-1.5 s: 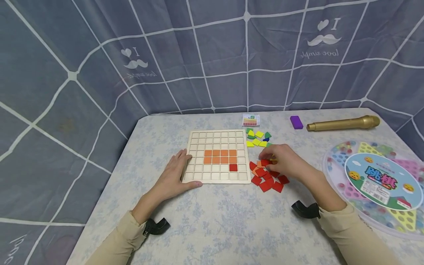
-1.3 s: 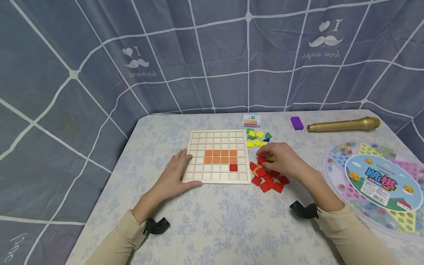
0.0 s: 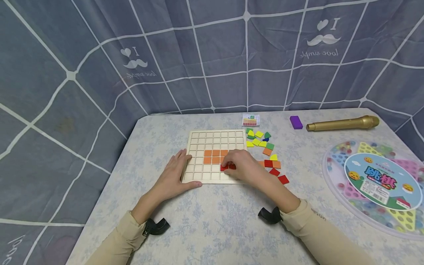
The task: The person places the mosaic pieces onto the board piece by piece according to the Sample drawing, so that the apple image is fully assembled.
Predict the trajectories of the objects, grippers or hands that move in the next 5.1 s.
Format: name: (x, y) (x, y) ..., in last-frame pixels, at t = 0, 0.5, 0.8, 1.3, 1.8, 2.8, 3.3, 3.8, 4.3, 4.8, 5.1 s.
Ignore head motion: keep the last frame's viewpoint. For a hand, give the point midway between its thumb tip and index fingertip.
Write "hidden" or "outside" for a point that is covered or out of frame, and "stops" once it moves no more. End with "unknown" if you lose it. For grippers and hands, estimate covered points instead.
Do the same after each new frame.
red square tile: hidden hidden hidden hidden (264, 170) (234, 166) (226, 172) (225, 175) stops
right hand: (221, 171) (231, 169) (242, 168) (252, 168) (257, 171) (229, 166) (221, 171) (219, 173) (219, 174) (228, 166) (247, 152)

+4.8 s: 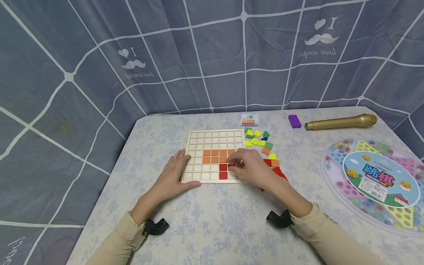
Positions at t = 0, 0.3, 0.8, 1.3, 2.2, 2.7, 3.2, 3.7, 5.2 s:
orange square tile: (266, 151) (266, 151) (266, 151) (266, 151) (261, 148) (232, 150) (209, 156) (199, 159) (198, 160)
right hand: (227, 166) (246, 151) (261, 146) (261, 151) (256, 150) (228, 151) (205, 157) (196, 160) (197, 163)

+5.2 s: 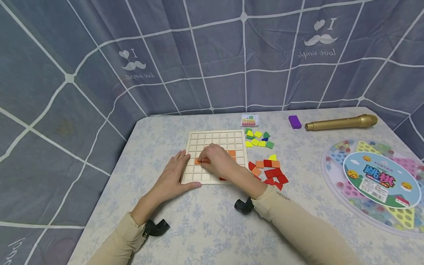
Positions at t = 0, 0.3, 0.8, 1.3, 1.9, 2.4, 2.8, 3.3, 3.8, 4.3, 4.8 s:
yellow square tile: (255, 142) (255, 142) (255, 142) (255, 142) (255, 143) (252, 141) (230, 143) (222, 147) stops
right hand: (197, 164) (200, 165) (230, 148) (250, 143) (253, 142) (249, 141) (226, 144) (220, 147) (231, 140) (254, 134) (256, 133)

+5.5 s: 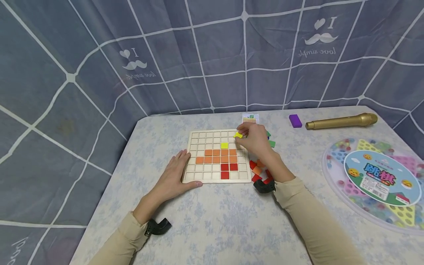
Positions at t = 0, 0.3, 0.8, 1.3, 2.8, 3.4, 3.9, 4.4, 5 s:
yellow square tile: (239, 135) (223, 138) (206, 143) (199, 147) stops
yellow quarter-circle tile: (250, 132) (250, 132) (250, 132) (250, 132) (250, 132) (250, 135) (242, 138) (231, 142) (231, 145)
right hand: (235, 133) (220, 138) (201, 143) (196, 146) (246, 130) (246, 134) (237, 138) (228, 144) (226, 146)

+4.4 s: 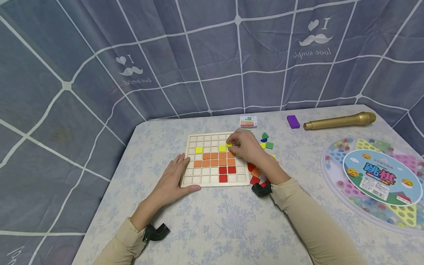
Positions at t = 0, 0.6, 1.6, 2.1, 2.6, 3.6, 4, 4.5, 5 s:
yellow quarter-circle tile: (248, 148) (248, 148) (248, 148) (247, 146) (247, 145) (224, 144) (216, 148) (214, 149) (213, 151)
right hand: (226, 147) (224, 149) (242, 141) (244, 148) (244, 147) (222, 142) (212, 145) (210, 146) (210, 148)

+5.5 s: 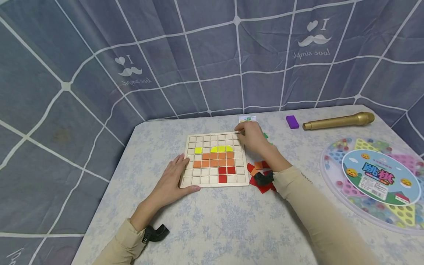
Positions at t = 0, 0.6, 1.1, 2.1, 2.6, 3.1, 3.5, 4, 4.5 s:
green square tile: (246, 133) (246, 134) (239, 129) (214, 142) stops
right hand: (234, 133) (243, 132) (235, 127) (210, 140) (219, 136) (245, 132) (263, 141) (265, 147) (263, 144)

